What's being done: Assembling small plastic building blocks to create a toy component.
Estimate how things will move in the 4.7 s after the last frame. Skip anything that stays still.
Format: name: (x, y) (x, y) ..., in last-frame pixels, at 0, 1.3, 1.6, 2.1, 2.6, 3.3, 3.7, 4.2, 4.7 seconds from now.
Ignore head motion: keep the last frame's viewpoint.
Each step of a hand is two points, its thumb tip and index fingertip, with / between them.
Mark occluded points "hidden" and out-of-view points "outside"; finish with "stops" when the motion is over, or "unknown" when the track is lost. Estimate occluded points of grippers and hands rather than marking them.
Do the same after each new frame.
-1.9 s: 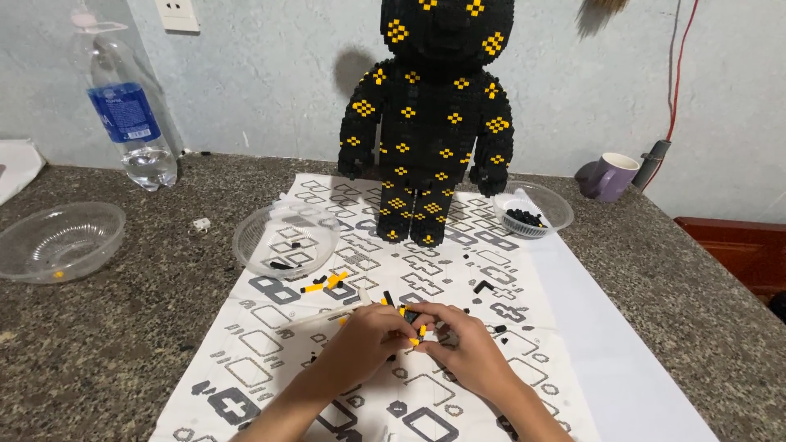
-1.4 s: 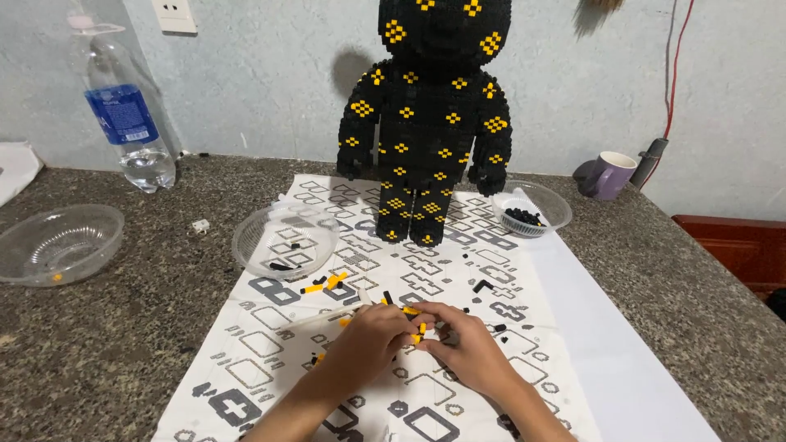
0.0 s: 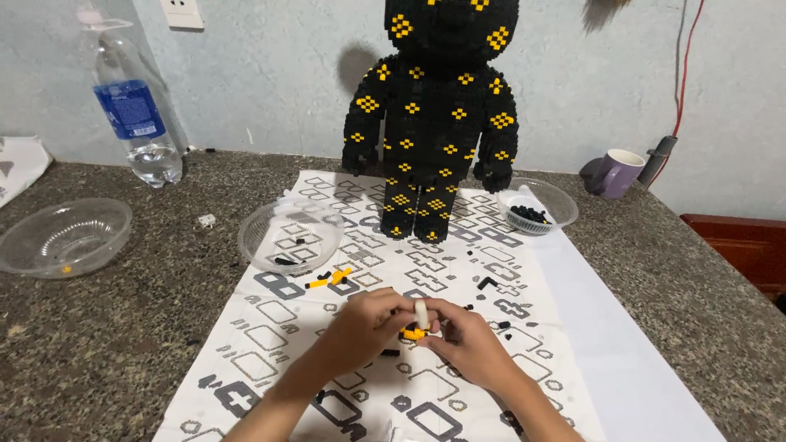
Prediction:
small white plastic hammer: (409, 314) (399, 298) (373, 284) (412, 317) (407, 336) (343, 284) (328, 297) (309, 314) (309, 314)
flat yellow block piece: hidden hidden (377, 321) (377, 321) (377, 321) (377, 321) (377, 321) (403, 316) (432, 311)
left hand: (408, 320)/(410, 314) (396, 301)/(402, 301) (377, 285)/(377, 282) (416, 322)/(417, 316) (407, 331)/(408, 333) (353, 283)/(353, 281) (365, 309)/(365, 295) (395, 319)/(394, 311) (413, 310)/(421, 304)
right hand: (421, 347)/(419, 306) (422, 347)/(421, 303) (424, 344)/(413, 305) (424, 348)/(423, 301) (426, 350)/(419, 301) (425, 348)/(421, 303) (429, 344)/(423, 305) (417, 334)/(419, 304) (438, 320)/(431, 305)

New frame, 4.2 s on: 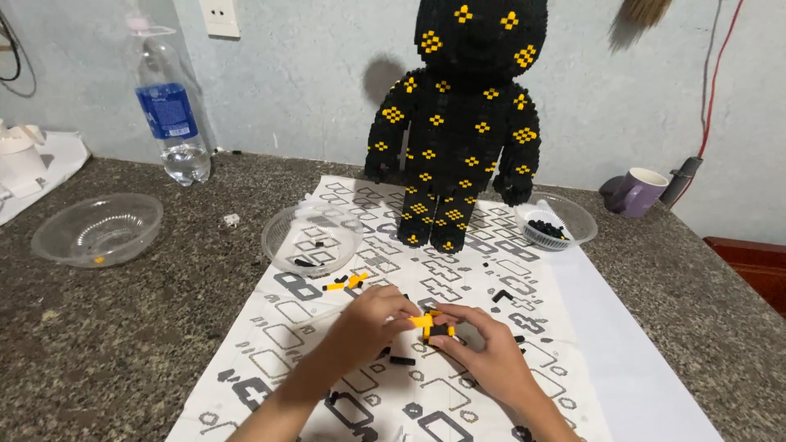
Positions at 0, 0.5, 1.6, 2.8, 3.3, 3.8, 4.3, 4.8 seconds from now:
black and yellow block assembly: (440, 328) (440, 334) (440, 334) (440, 334) (439, 325) (450, 306) stops
flat yellow block piece: (420, 322) (449, 319) (452, 322) hidden hidden hidden hidden hidden
left hand: (412, 325)/(411, 317) (431, 317)/(439, 311) (435, 315)/(446, 317) (391, 301)/(391, 302) (406, 302)/(413, 304) (438, 323)/(440, 314) (439, 324)/(446, 315) (437, 326)/(445, 319)
right hand: (434, 341)/(436, 311) (455, 328)/(448, 313) (458, 332)/(451, 314) (461, 321)/(462, 292) (446, 351)/(439, 315) (457, 335)/(462, 292) stops

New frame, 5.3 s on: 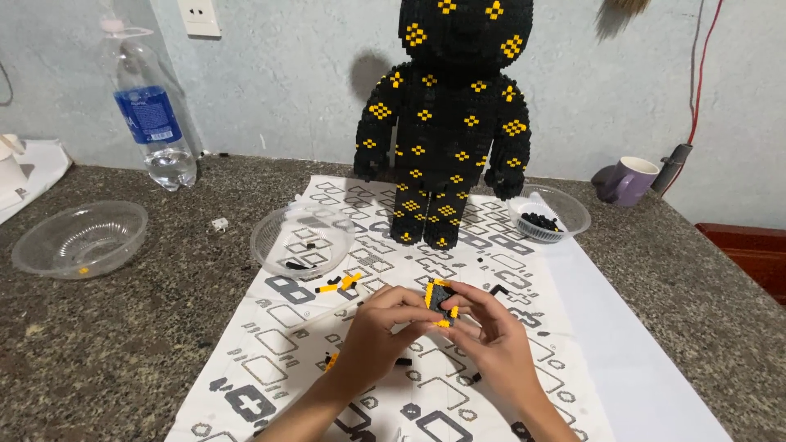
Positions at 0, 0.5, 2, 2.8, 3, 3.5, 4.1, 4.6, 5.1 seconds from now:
black and yellow block assembly: (441, 303) (440, 303) (436, 308) (435, 324) (436, 321) (439, 325) (434, 336) (435, 336) (433, 328)
small white plastic hammer: (321, 317) (321, 317) (321, 317) (358, 294) (359, 292) (377, 294) (423, 322) (425, 322) (394, 310)
left hand: (433, 327)/(437, 318) (431, 329)/(437, 319) (426, 330)/(436, 306) (352, 291)/(356, 284) (353, 288)/(357, 278) (378, 294)/(381, 284) (426, 325)/(429, 316) (426, 328)/(429, 322) (407, 316)/(403, 314)
right hand: (447, 333)/(448, 286) (446, 334)/(446, 286) (442, 331)/(444, 294) (440, 348)/(431, 310) (444, 347)/(434, 310) (436, 350)/(433, 302) (436, 349)/(431, 314) stops

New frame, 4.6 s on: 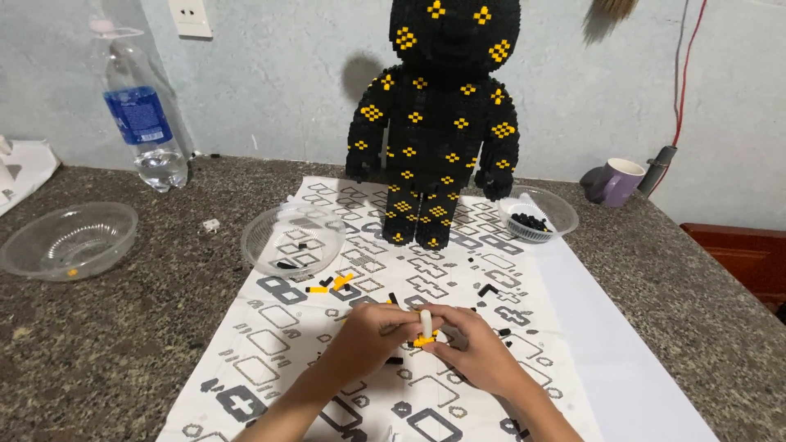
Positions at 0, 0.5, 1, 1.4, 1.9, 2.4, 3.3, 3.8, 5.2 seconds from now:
small white plastic hammer: (415, 323) (385, 311) hidden hidden hidden hidden hidden hidden hidden
tiny yellow brick: hidden (407, 394) (407, 394) (410, 389) (415, 341) hidden hidden hidden hidden
left hand: (416, 329)/(420, 322) (397, 317)/(394, 315) (398, 395)/(398, 380) (401, 389)/(403, 384) (412, 332)/(415, 325) (420, 344)/(418, 335) (420, 349)/(416, 339) (417, 348)/(415, 340) (411, 339)/(414, 333)

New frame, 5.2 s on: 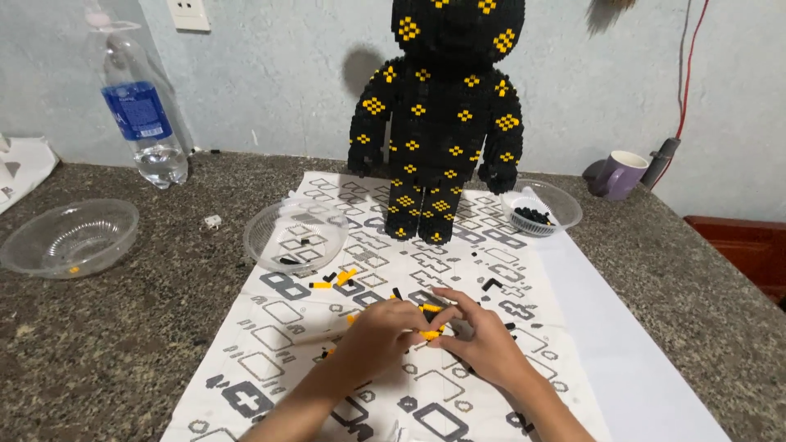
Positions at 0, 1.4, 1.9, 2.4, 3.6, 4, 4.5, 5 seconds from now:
small white plastic hammer: hidden (424, 316) (422, 321) (363, 276) hidden hidden (312, 305) (312, 305)
tiny yellow brick: hidden (314, 286) (314, 286) hidden hidden hidden (418, 325) (422, 332)
left hand: (415, 332)/(418, 326) (427, 321)/(427, 311) (424, 321)/(430, 309) (363, 282)/(362, 267) (333, 319)/(339, 316) (335, 312)/(345, 310) (412, 327)/(410, 321) (419, 338)/(415, 329)
right hand: (433, 345)/(433, 291) (431, 347)/(430, 299) (429, 352)/(425, 301) (431, 349)/(423, 309) (432, 341)/(428, 303) (431, 341)/(427, 301) (435, 343)/(428, 301) (432, 342)/(431, 290)

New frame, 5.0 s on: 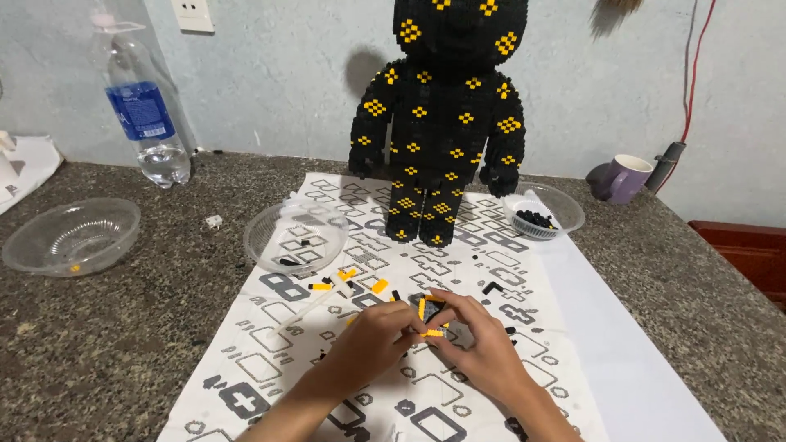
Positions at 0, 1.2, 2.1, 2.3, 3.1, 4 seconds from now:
small white plastic hammer: (312, 307) (312, 307) (312, 307) (312, 307) (312, 307) (378, 297)
left hand: (420, 340)/(416, 330) (419, 337)/(414, 332) (416, 339)/(413, 335) (414, 339)/(411, 338) (410, 337)/(423, 331) (382, 299)/(385, 296)
right hand: (434, 344)/(432, 292) (436, 347)/(432, 292) (436, 350)/(430, 295) (431, 351)/(427, 297) (427, 351)/(424, 304) (426, 349)/(420, 305)

